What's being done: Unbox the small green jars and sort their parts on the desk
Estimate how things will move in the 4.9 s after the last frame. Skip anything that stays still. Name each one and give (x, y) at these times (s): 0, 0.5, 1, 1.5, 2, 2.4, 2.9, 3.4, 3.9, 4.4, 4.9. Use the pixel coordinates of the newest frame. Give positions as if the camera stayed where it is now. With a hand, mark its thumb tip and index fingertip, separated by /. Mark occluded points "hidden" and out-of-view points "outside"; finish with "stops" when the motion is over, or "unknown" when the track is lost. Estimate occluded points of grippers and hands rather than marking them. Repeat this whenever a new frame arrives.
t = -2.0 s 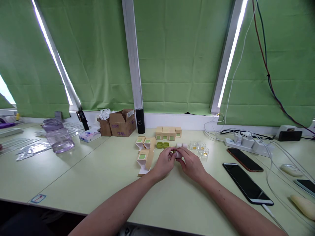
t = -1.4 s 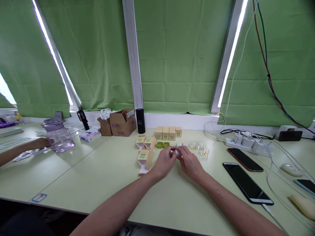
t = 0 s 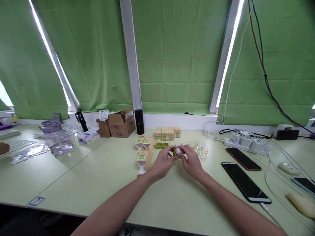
green translucent jar shell: (175, 152) (176, 151) (171, 147) (171, 147) (171, 146) (171, 146) (171, 146) (171, 146) (172, 147) (174, 146) (178, 150)
small white inner jar: (179, 151) (180, 151) (192, 144) (192, 143) (191, 145) (187, 148) (187, 148) (186, 149) (185, 150) stops
left hand: (178, 155)/(179, 149) (179, 155)/(178, 149) (172, 150)/(170, 143) (173, 150)/(170, 143) (172, 150)/(170, 142) (172, 151)/(169, 142) (173, 151)/(170, 143) (172, 151)/(170, 143) (173, 151)/(170, 143) (176, 150)/(171, 145) (180, 153)/(176, 151)
right hand: (180, 153)/(176, 149) (180, 150)/(179, 147) (194, 143)/(190, 143) (193, 142)/(190, 140) (189, 147)/(192, 141) (190, 151)/(184, 146) (191, 153)/(185, 154) (191, 154)/(184, 153) (192, 151)/(186, 147) (177, 156)/(178, 145) (179, 155)/(180, 146)

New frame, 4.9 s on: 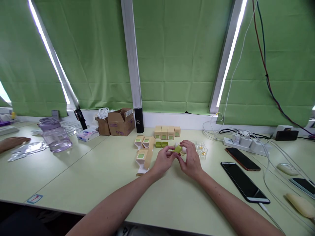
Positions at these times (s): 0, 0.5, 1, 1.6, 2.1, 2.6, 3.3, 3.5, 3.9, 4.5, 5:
right hand: (178, 155)/(179, 145) (179, 156)/(180, 147) (179, 156)/(180, 148) (178, 156)/(179, 146) (178, 157)/(177, 147) (178, 158)/(176, 149) (180, 154)/(181, 142) (181, 155)/(179, 144) (181, 155)/(177, 145) (182, 153)/(176, 152) (182, 153)/(178, 154)

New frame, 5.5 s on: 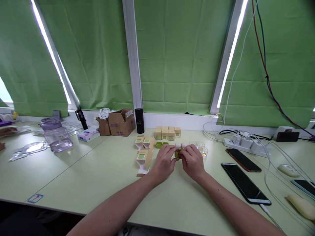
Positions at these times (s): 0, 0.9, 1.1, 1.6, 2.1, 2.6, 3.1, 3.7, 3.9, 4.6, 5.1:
green translucent jar shell: (178, 154) (178, 153) (178, 153) (177, 152) (177, 152) (175, 151) (166, 143) (163, 142) (163, 141) (167, 144) (167, 143)
left hand: (176, 157)/(180, 149) (174, 157)/(178, 149) (174, 156)/(178, 149) (174, 156)/(178, 149) (173, 156)/(177, 148) (172, 155)/(176, 147) (166, 147)/(164, 139) (164, 145)/(161, 137) (164, 145)/(161, 138) (164, 143)/(168, 146) (167, 145)/(166, 147)
right hand: (183, 153)/(180, 156) (182, 153)/(179, 156) (182, 153)/(179, 157) (181, 153)/(179, 156) (181, 153)/(178, 157) (181, 154)/(178, 157) (181, 153)/(178, 156) (175, 150)/(173, 152) (176, 150)/(173, 151) (173, 167)/(170, 166) (173, 167)/(170, 166)

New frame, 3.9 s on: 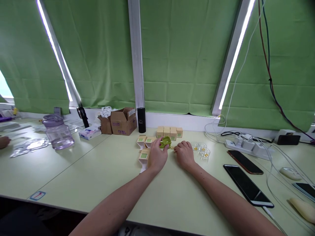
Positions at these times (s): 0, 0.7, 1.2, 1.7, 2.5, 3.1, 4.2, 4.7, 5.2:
green translucent jar shell: (166, 141) (171, 143) (171, 143) (171, 150) stops
left hand: (167, 145)/(164, 137) (167, 143)/(171, 146) (169, 145)/(169, 147) (167, 154)/(168, 155) (168, 159)/(168, 160) (168, 159)/(167, 158) (172, 152)/(172, 154) (175, 137)/(176, 133) (179, 136)/(180, 128)
right hand: (178, 150)/(175, 151) (175, 167)/(172, 166) (175, 166)/(172, 165) (174, 165)/(173, 160) (174, 164)/(173, 160) (174, 164)/(173, 160) (175, 165)/(174, 161) (174, 166)/(172, 164) (171, 167)/(170, 167)

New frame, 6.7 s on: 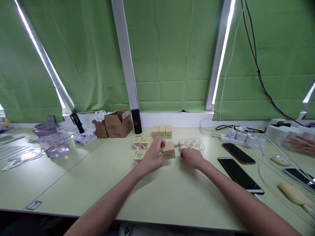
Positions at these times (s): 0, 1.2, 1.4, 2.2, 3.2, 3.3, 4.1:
small tan carton with green label: (169, 150) (170, 159) (170, 160) (170, 160) (169, 153) stops
left hand: (165, 153)/(164, 149) (163, 159)/(164, 150) (165, 161)/(165, 151) (169, 165)/(167, 149) (167, 159)/(170, 150) (166, 158)/(171, 151) (166, 160)/(172, 152)
right hand: (184, 159)/(183, 159) (180, 157)/(180, 157) (181, 156)/(180, 156) (181, 153)/(180, 153) (176, 159)/(174, 150) (176, 159)/(174, 150) (175, 161)/(173, 154)

